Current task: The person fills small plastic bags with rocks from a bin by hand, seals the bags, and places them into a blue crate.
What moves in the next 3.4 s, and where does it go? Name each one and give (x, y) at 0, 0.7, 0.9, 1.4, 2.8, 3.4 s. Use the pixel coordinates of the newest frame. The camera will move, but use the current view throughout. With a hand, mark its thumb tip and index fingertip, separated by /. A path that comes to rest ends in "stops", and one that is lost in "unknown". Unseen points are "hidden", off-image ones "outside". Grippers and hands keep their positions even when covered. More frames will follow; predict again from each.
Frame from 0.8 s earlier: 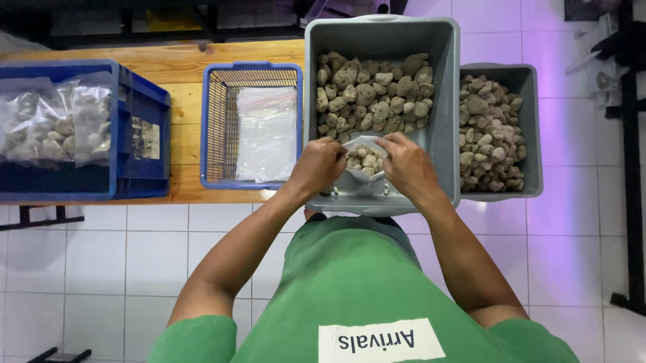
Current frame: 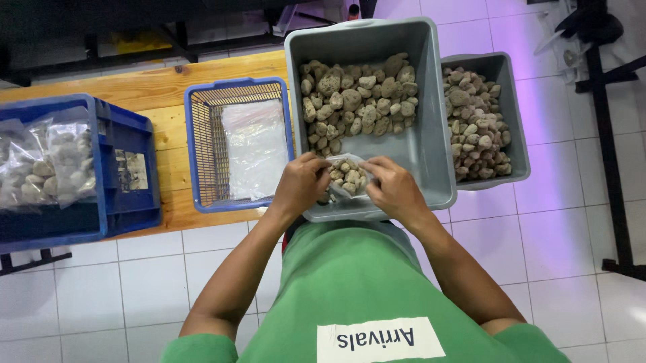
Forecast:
left hand: (328, 175)/(332, 173) (335, 192)/(323, 202) (332, 181)/(329, 195) (332, 178)/(327, 190) (328, 178)/(327, 191) (332, 183)/(329, 194)
right hand: (374, 189)/(361, 172) (367, 181)/(364, 178) (380, 143)/(376, 145) (393, 123)/(388, 119) (358, 130)/(359, 125) (348, 131)/(351, 122)

